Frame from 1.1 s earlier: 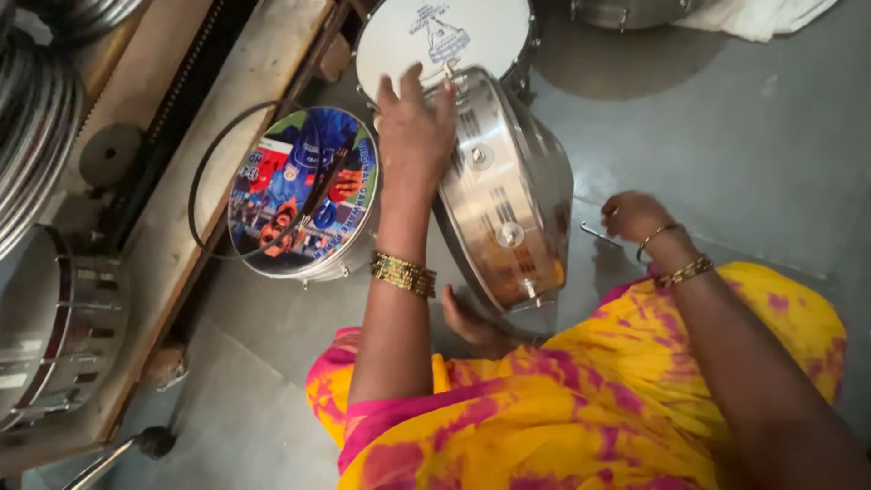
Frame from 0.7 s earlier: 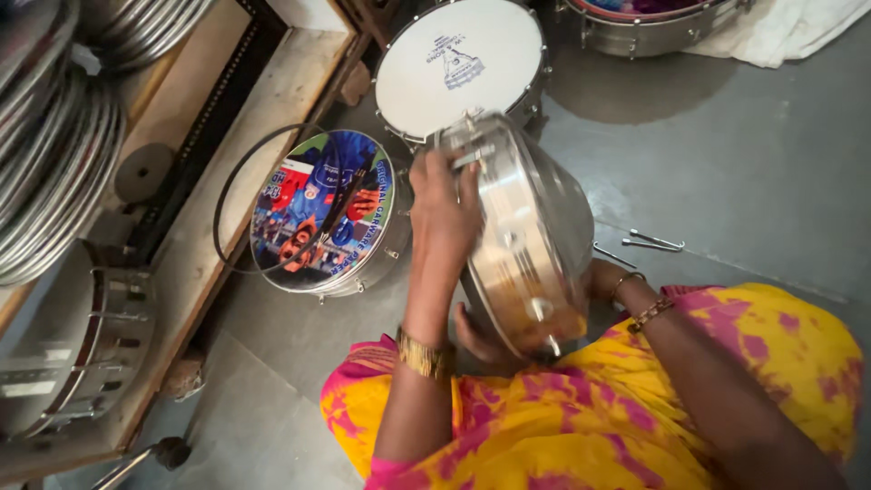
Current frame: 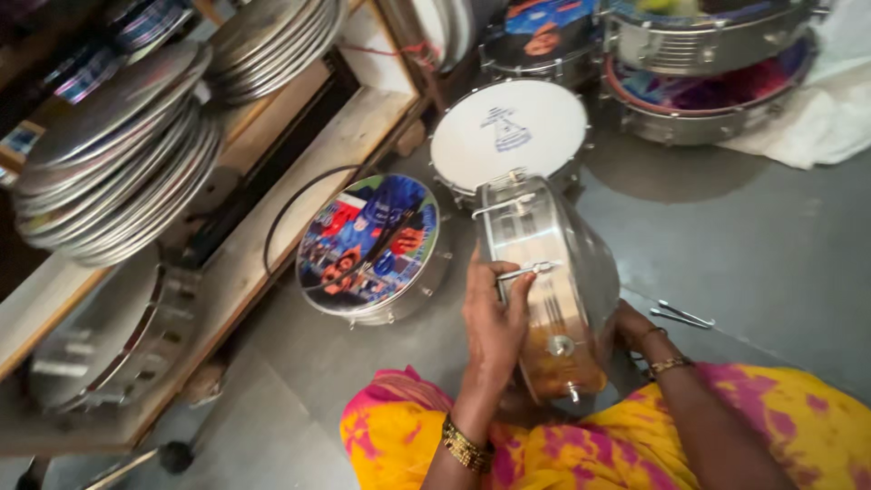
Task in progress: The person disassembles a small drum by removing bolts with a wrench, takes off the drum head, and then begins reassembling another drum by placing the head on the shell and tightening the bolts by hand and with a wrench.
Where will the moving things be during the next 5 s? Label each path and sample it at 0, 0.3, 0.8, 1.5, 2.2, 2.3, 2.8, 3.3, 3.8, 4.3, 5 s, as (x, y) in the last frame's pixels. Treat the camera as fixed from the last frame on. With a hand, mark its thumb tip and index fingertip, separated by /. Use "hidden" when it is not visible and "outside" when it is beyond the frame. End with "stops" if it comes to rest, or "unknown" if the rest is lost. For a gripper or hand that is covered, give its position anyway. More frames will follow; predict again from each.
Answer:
small steel drum: (547, 289) (543, 288) (515, 297) (497, 292) (514, 280) (519, 279) (513, 265) (511, 263) (519, 264) (529, 272) (532, 274)
metal wrench: hidden hidden (538, 271) (533, 284) (595, 283) (581, 268) (549, 260) (538, 261) (575, 284) (599, 273) (574, 250)
left hand: (526, 271)/(507, 264) (527, 274)/(503, 265) (518, 301)/(493, 294) (526, 311)/(506, 301) (529, 290)/(507, 280) (537, 295)/(515, 284) (540, 294)/(516, 283) (539, 294)/(517, 282) (538, 284)/(514, 275) (536, 285)/(512, 275) (544, 298)/(521, 288)
right hand: (593, 299)/(584, 297) (654, 254)/(652, 235) (563, 172)/(565, 140) (510, 224)/(514, 223) (621, 229)/(614, 226) (611, 200)/(604, 202) (556, 183)/(552, 189) (535, 195)/(539, 200) (575, 279)/(576, 267) (634, 269)/(641, 250) (561, 216)/(556, 213)

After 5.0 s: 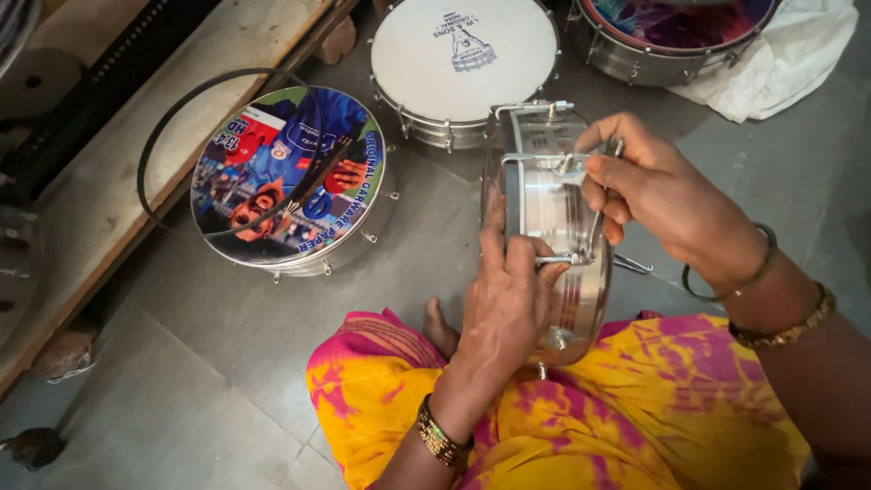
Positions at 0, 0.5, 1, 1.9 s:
metal wrench: (602, 204) (594, 283) (593, 253) (591, 196)
left hand: (563, 261)/(535, 248) (572, 249)/(544, 232) (565, 246)/(539, 228) (562, 255)/(536, 238)
right hand: (592, 162)/(581, 157) (591, 345)/(585, 341) (624, 350)/(623, 338) (584, 149)/(572, 149)

